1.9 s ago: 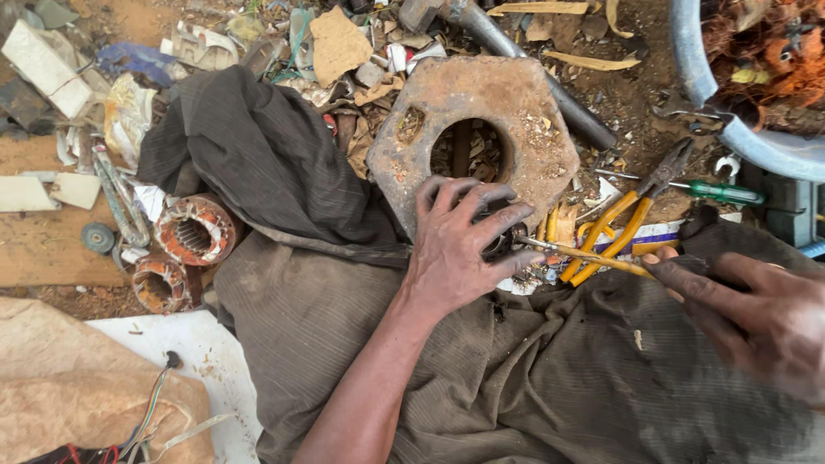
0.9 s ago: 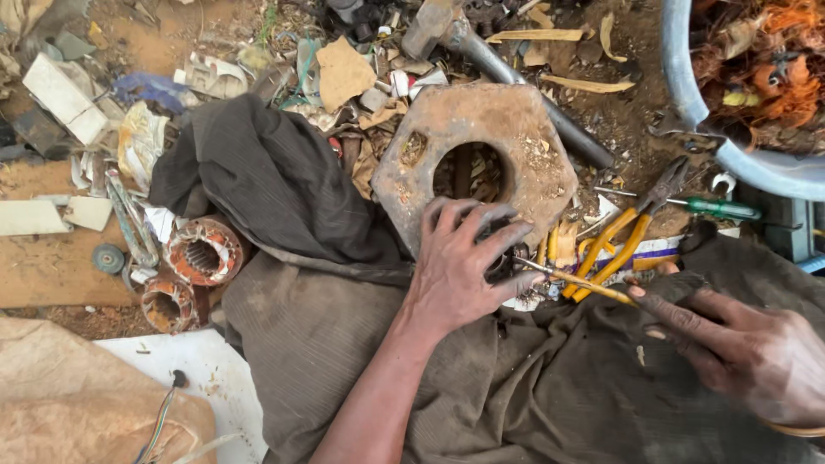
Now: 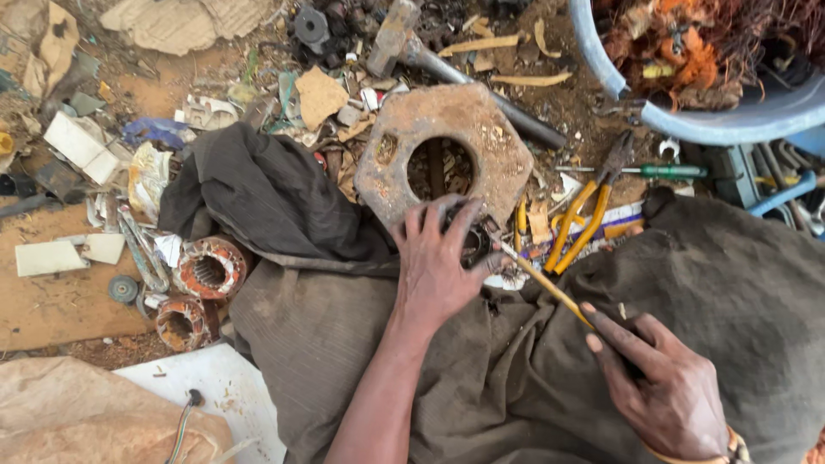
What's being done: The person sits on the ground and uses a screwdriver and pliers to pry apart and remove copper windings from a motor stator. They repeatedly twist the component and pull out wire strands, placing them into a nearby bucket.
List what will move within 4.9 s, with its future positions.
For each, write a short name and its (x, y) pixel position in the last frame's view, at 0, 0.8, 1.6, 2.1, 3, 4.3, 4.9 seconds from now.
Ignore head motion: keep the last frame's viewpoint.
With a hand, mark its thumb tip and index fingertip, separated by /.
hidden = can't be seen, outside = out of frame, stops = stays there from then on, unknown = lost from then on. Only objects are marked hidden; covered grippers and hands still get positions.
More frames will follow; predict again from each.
black stator with copper coils: (469, 240) (466, 240) (468, 240) (467, 239) (467, 236) (482, 245) (488, 242)
green-handled screwdriver with yellow shaft: (571, 305) (557, 308) (564, 313) (568, 300) (556, 303) (543, 287) (524, 288)
left hand: (510, 263)/(477, 202) (500, 261)/(473, 203) (503, 263)/(471, 206) (504, 264)/(471, 206) (499, 258)/(463, 201) (523, 279)/(457, 211) (516, 276)/(455, 212)
right hand: (594, 345)/(590, 306) (574, 355)/(576, 317) (578, 362)/(580, 323) (606, 363)/(585, 306) (588, 362)/(572, 313) (580, 351)/(561, 298) (550, 354)/(537, 300)

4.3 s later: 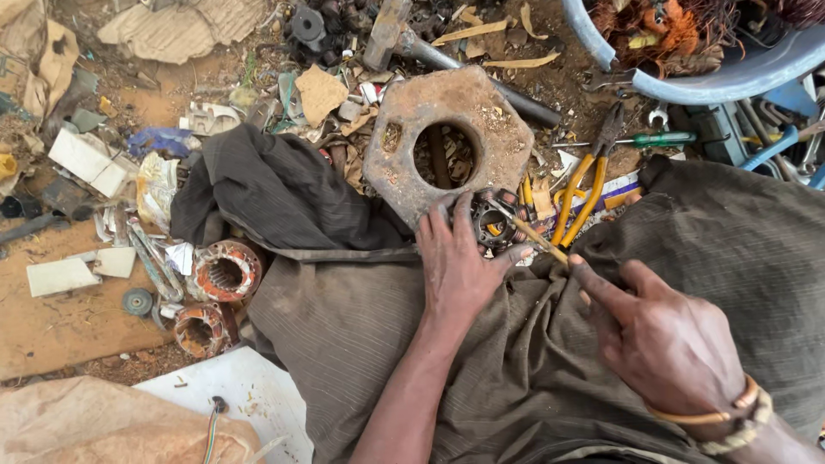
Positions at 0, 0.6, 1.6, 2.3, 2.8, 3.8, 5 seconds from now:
black stator with copper coils: (490, 224) (496, 221) (495, 218) (499, 215) (497, 210) (487, 206) (482, 205)
green-handled screwdriver with yellow shaft: (557, 254) (536, 259) (540, 257) (535, 254) (536, 238) (525, 325) (525, 325)
cutting pliers with bright yellow handles: (593, 169) (593, 169) (593, 169) (593, 169) (593, 169) (593, 169) (558, 202)
left hand: (534, 253)/(462, 194) (526, 251)/(462, 194) (532, 244)/(466, 194) (529, 240)/(462, 193) (531, 235)/(458, 189) (516, 230)/(459, 161) (491, 243)/(485, 165)
right hand: (597, 314)/(574, 265) (566, 322)/(550, 271) (575, 329)/(550, 269) (569, 321)/(546, 266) (581, 310)/(548, 250) (579, 266)/(597, 264) (536, 179)/(550, 166)

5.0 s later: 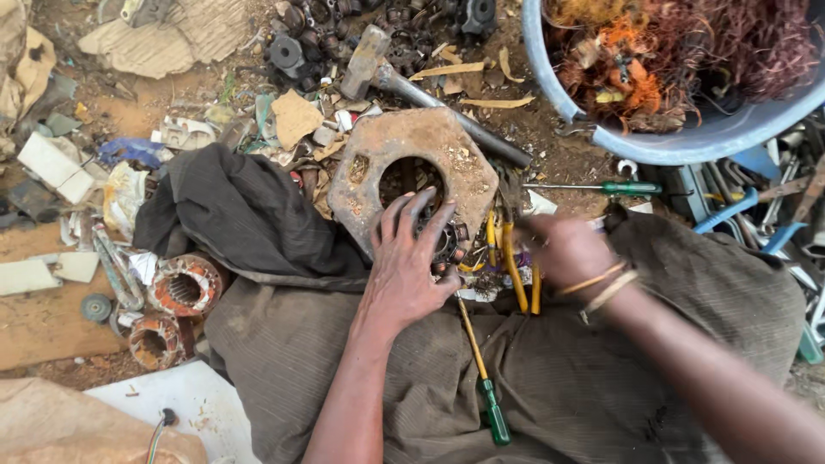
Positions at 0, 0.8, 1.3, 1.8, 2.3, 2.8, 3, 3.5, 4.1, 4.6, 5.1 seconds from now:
long-nose pliers with dirty yellow handles: (492, 226) (512, 216) (498, 312) (549, 300) (525, 281) (513, 276) (510, 280) (511, 276) (522, 274) (514, 280) (517, 271)
left hand: (452, 278)/(449, 203) (443, 275)/(439, 204) (441, 278)/(442, 204) (465, 255)/(443, 201) (469, 266)/(453, 204) (479, 268)/(457, 201) stops
right hand: (499, 220)/(515, 208) (535, 274)/(523, 276) (524, 302)/(517, 311) (547, 333)/(523, 310) (531, 310)/(535, 303) (512, 298)/(524, 298) (513, 303)/(526, 307) (511, 298)/(526, 310) (520, 299)/(530, 305) (513, 304)/(524, 286) (518, 295)/(528, 279)

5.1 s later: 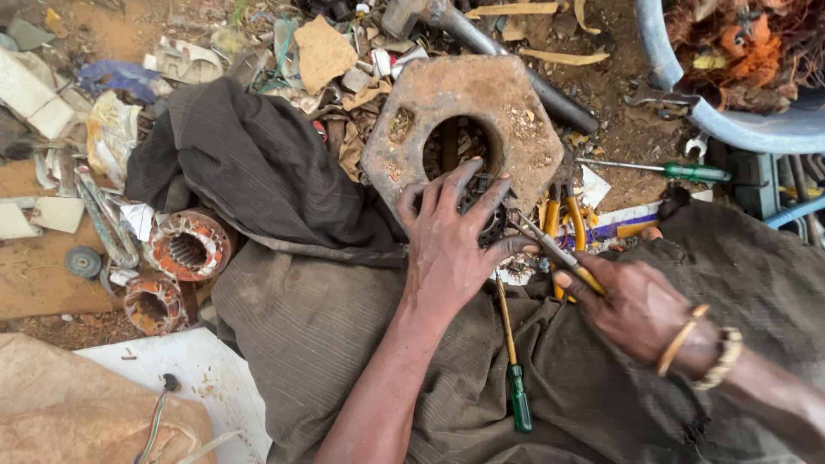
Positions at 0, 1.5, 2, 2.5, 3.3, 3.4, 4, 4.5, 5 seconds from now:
black stator with copper coils: (487, 213) (466, 220) (446, 222) (468, 264) (418, 269) (418, 270) (426, 257) (426, 251) (431, 243)
long-nose pliers with dirty yellow handles: (559, 255) (544, 245) (526, 249) (571, 204) (520, 323) (517, 323) (521, 307) (510, 306) (482, 315)
left hand: (529, 252)/(505, 178) (488, 266)/(480, 175) (431, 190)/(444, 194) (425, 200)/(468, 207) (320, 263)/(437, 188) (329, 265)/(439, 183) (381, 221)/(437, 214) (384, 218)/(415, 219) (389, 216)/(419, 211)
right hand: (560, 282)/(568, 264) (547, 268)/(555, 251) (527, 279)/(533, 298) (516, 254)/(532, 222) (530, 362)/(517, 374) (527, 361)/(519, 378) (519, 344)/(532, 349) (508, 343)/(515, 366) (470, 338)/(459, 354)

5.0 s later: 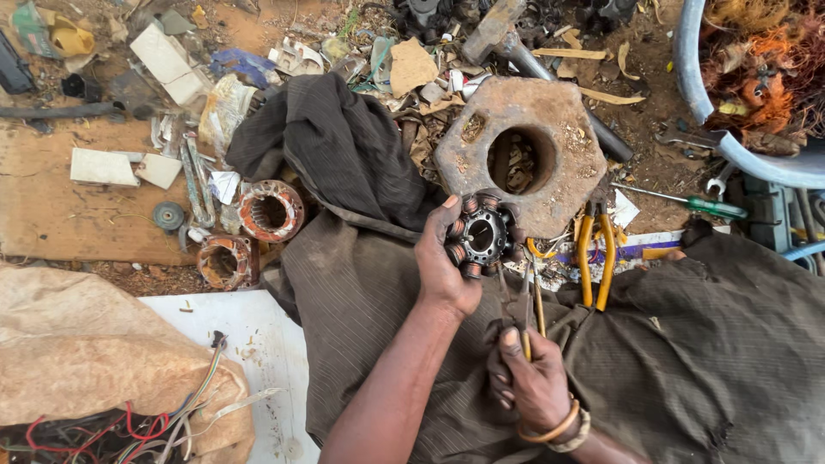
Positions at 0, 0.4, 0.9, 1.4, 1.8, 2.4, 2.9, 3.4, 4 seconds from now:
black stator with copper coils: (482, 235) (473, 233) (473, 235) (466, 233) (475, 236) (489, 252) (469, 239) (476, 249) (476, 247)
long-nose pliers with dirty yellow handles: (518, 309) (531, 300) (528, 306) (507, 303) (579, 290) (600, 266) (560, 313) (543, 321) (549, 316)
left hand: (448, 206)/(474, 205) (443, 199)/(481, 188) (444, 195)/(471, 205) (439, 208)/(465, 206) (431, 221)/(472, 205) (462, 241)/(511, 207) (426, 218)/(483, 194) (441, 230)/(498, 206) (442, 209)/(485, 215)
right hand: (505, 329)/(493, 345) (531, 326)/(538, 306) (533, 329)/(542, 322) (503, 316)/(499, 341) (534, 306)/(531, 305) (520, 283)/(550, 267) (553, 337)/(535, 325) (546, 354)/(544, 361) (547, 351)/(546, 367)

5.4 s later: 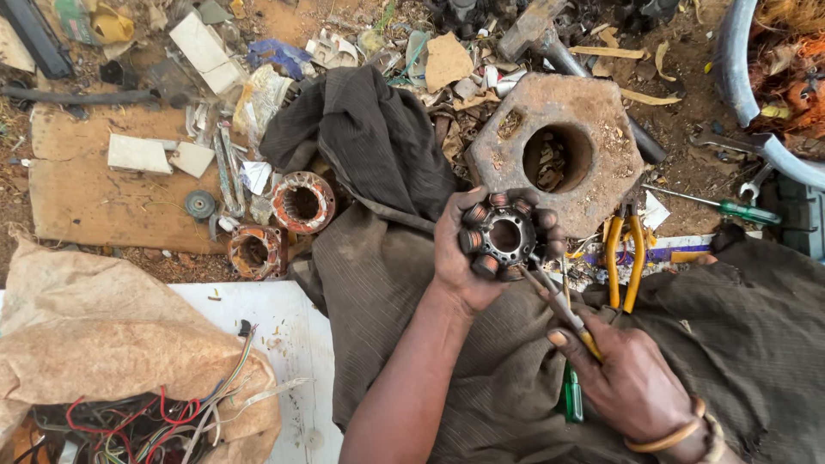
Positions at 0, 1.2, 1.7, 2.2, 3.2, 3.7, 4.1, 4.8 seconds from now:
long-nose pliers with dirty yellow handles: (558, 303) (554, 311) (575, 316) (575, 278) (697, 225) stops
left hand: (471, 189)/(532, 198) (450, 204)/(474, 206) (458, 226)/(509, 205) (477, 232)/(512, 197) (465, 195)/(523, 170) (459, 220)/(479, 213) (448, 217)/(504, 200) (471, 197)/(488, 202)
right hand: (555, 338)/(558, 320) (532, 326)/(522, 347) (546, 342)/(549, 351) (523, 283)/(539, 262) (605, 263)/(645, 233) (532, 294)/(531, 282) (543, 321)/(535, 306) (535, 308)/(519, 291)

